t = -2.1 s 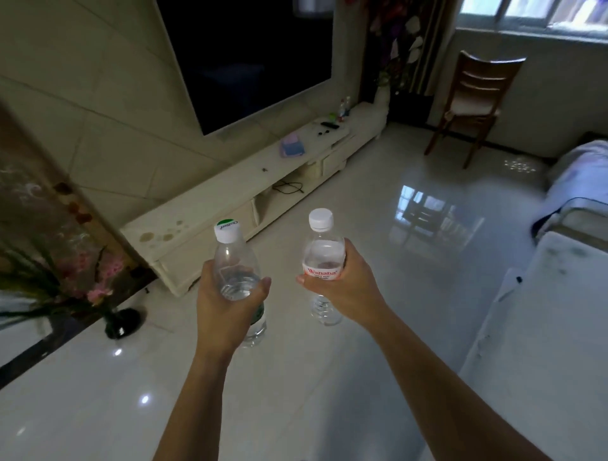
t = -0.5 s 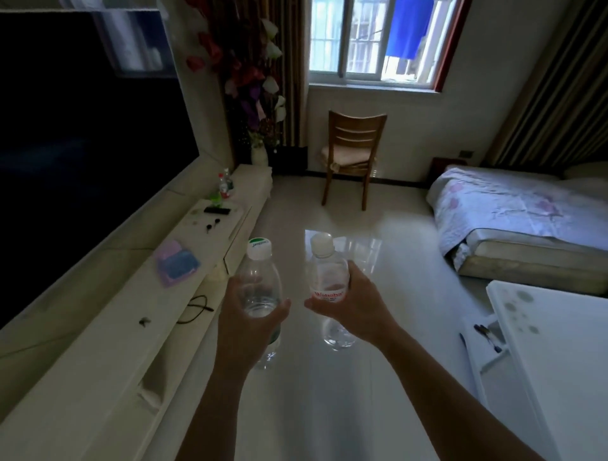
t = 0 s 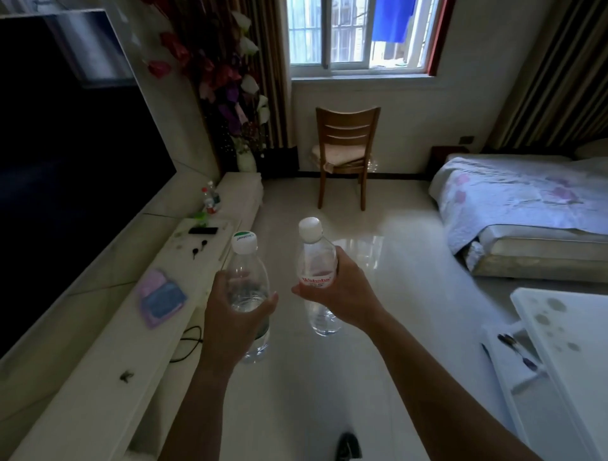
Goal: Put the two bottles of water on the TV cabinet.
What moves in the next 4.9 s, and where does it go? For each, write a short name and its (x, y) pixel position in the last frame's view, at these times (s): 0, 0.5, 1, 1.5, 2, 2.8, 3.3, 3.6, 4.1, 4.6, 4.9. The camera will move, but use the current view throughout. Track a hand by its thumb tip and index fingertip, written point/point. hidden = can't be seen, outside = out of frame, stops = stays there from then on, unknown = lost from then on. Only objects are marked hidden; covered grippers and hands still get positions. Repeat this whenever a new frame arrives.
water bottle with white-and-green cap: (249, 297) (261, 214) (261, 150) (265, 133) (274, 108) (246, 102) (228, 102) (214, 120) (206, 154) (215, 184) (215, 192)
white-capped water bottle with pale red-lettered label: (318, 278) (309, 204) (296, 144) (295, 131) (296, 112) (262, 100) (237, 103) (223, 115) (215, 146) (221, 179) (221, 186)
left hand: (276, 300)/(249, 275) (282, 215)/(259, 201) (276, 149)/(259, 141) (277, 134)/(264, 128) (284, 112)/(273, 103) (255, 101)/(242, 101) (235, 100)/(224, 104) (220, 117)/(209, 122) (213, 152)/(202, 157) (222, 183)/(211, 187) (222, 191)/(212, 194)
right hand: (291, 290)/(312, 254) (291, 211)/(303, 192) (281, 147)/(293, 137) (284, 132)/(291, 126) (288, 113)/(293, 110) (257, 101)/(258, 98) (236, 106)/(232, 101) (223, 119)/(219, 115) (214, 147)/(210, 146) (221, 181)/(218, 179) (222, 188)/(218, 186)

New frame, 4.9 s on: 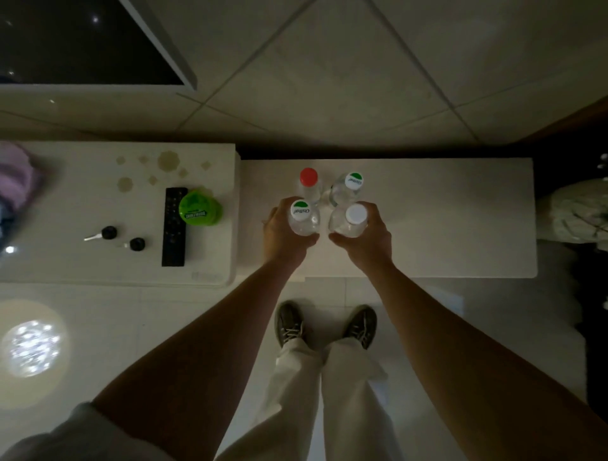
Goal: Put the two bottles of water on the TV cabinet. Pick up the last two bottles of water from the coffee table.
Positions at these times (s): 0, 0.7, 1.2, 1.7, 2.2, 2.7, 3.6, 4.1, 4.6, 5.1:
white-capped water bottle with pale red-lettered label: (349, 221) (343, 225) (339, 228) (339, 228) (339, 228) hidden hidden hidden hidden hidden
left hand: (320, 237)/(300, 206) (322, 235)/(308, 212) (314, 248)/(295, 218) (215, 254)/(204, 228) unknown
right hand: (329, 235)/(354, 207) (327, 239)/(346, 212) (327, 247)/(356, 221) (361, 242)/(374, 228) unknown

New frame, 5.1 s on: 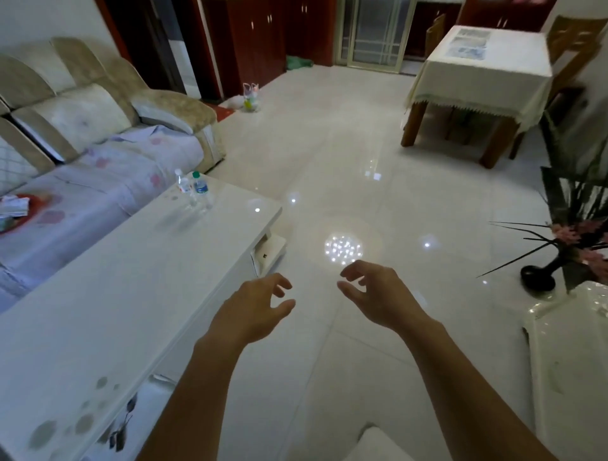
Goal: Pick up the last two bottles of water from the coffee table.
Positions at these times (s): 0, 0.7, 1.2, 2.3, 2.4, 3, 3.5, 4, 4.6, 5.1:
left hand: (297, 300)/(292, 285) (308, 167)/(302, 167) (284, 136)/(282, 141) (273, 83)/(269, 87) (265, 84)/(260, 89) (224, 79)/(219, 84) (200, 77)/(196, 84) (204, 98)/(202, 106) (199, 137)/(199, 146) (198, 170)/(195, 186)
right hand: (338, 283)/(341, 275) (325, 158)/(324, 156) (305, 127)/(306, 127) (279, 80)/(278, 82) (273, 82)/(270, 85) (229, 75)/(226, 78) (195, 72)/(191, 77) (196, 87)/(191, 94) (176, 124)/(167, 130) (190, 169)/(172, 178)

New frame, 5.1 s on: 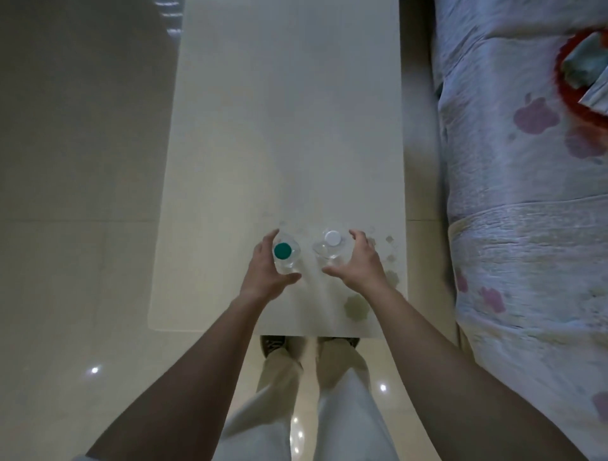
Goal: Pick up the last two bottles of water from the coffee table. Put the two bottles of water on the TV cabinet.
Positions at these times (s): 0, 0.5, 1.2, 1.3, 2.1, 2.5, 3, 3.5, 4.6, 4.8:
green-capped water bottle with blue label: (286, 254) (283, 255) (190, 292) (121, 343) hidden hidden hidden hidden hidden hidden
white-capped water bottle with bright red label: (330, 246) (331, 243) (323, 254) (285, 290) hidden hidden hidden hidden hidden hidden
left hand: (302, 277)/(277, 233) (294, 269)/(281, 243) (236, 326)/(169, 275) (175, 396)/(70, 327) unknown
right hand: (323, 268)/(352, 232) (320, 256)/(335, 235) (290, 297)/(331, 210) (244, 351)/(284, 225) unknown

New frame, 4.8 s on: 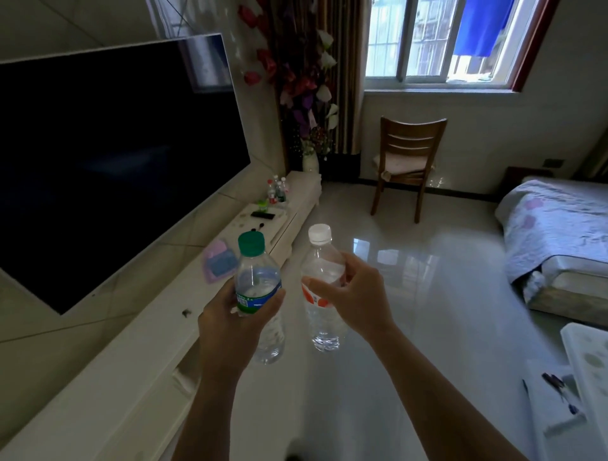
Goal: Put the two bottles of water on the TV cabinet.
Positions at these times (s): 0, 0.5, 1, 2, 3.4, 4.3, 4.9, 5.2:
green-capped water bottle with blue label: (259, 297) (269, 199) (313, 154) (329, 109) (296, 96) (283, 142) (283, 165) (282, 170)
white-capped water bottle with bright red label: (323, 288) (314, 197) (347, 154) (349, 106) (308, 98) (291, 141) (287, 163) (286, 168)
left hand: (280, 298)/(262, 279) (282, 207)/(274, 196) (322, 158)/(315, 153) (335, 115)/(330, 110) (300, 97)/(293, 98) (288, 143)/(279, 145) (288, 166)/(280, 168) (287, 172)/(279, 172)
right hand: (305, 279)/(322, 257) (302, 186)/(319, 182) (338, 144)/(349, 145) (343, 103)/(352, 101) (305, 99)/(306, 96) (288, 141)/(287, 139) (287, 166)/(283, 163) (287, 171)/(282, 168)

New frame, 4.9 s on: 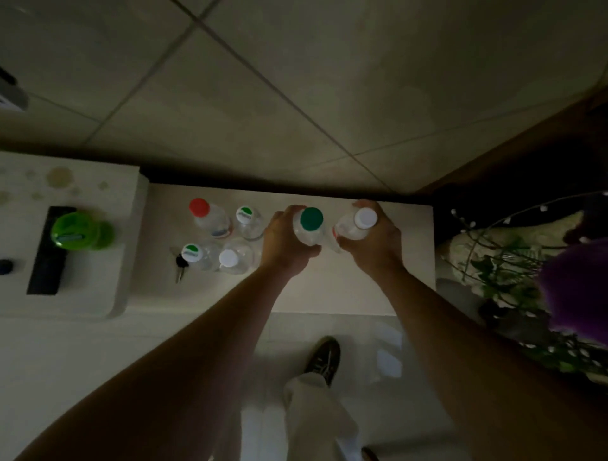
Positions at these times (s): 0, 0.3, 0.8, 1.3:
green-capped water bottle with blue label: (308, 228) (302, 225) (296, 225) (286, 233)
white-capped water bottle with bright red label: (352, 228) (338, 229) (324, 237) (320, 241)
left hand: (321, 249)/(303, 214) (313, 243)/(302, 212) (301, 237)/(293, 211) (295, 265)/(272, 230)
right hand: (333, 239)/(353, 208) (324, 241)/(337, 210) (312, 246)/(324, 218) (316, 268)/(351, 242)

